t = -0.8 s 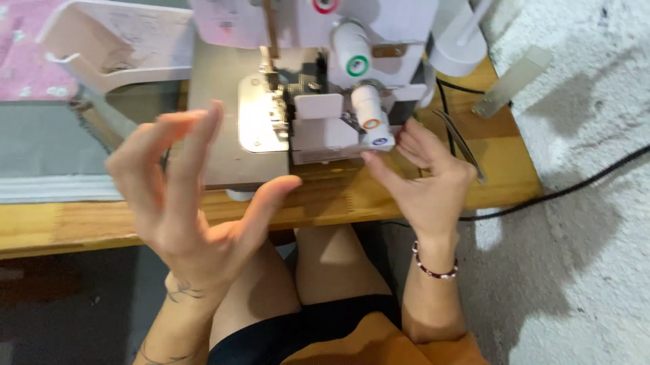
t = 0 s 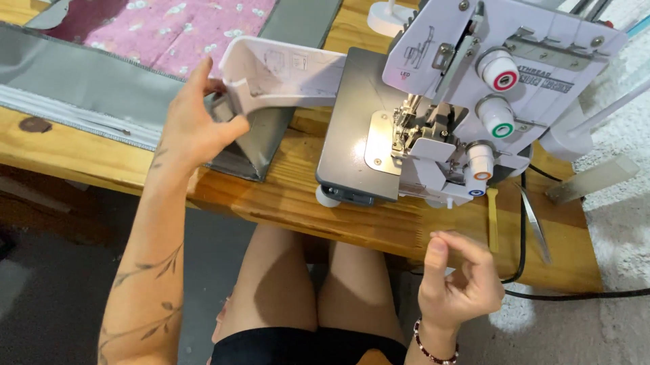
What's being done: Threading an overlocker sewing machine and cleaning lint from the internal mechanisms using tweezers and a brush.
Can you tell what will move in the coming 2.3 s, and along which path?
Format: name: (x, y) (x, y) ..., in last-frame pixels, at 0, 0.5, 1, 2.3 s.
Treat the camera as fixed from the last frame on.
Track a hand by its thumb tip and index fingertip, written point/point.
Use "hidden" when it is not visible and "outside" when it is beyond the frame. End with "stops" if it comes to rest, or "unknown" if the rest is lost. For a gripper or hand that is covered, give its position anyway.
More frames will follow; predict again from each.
white hinged overlocker side cover: (272, 73) (278, 88) (302, 145) (302, 145)
left hand: (242, 118)/(212, 60) (251, 141)/(243, 97) (300, 93)/(288, 90) (315, 95)/(290, 105)
right hand: (442, 236)/(442, 238) (403, 252)/(404, 251) (392, 261)/(394, 259) (386, 257)/(386, 256)

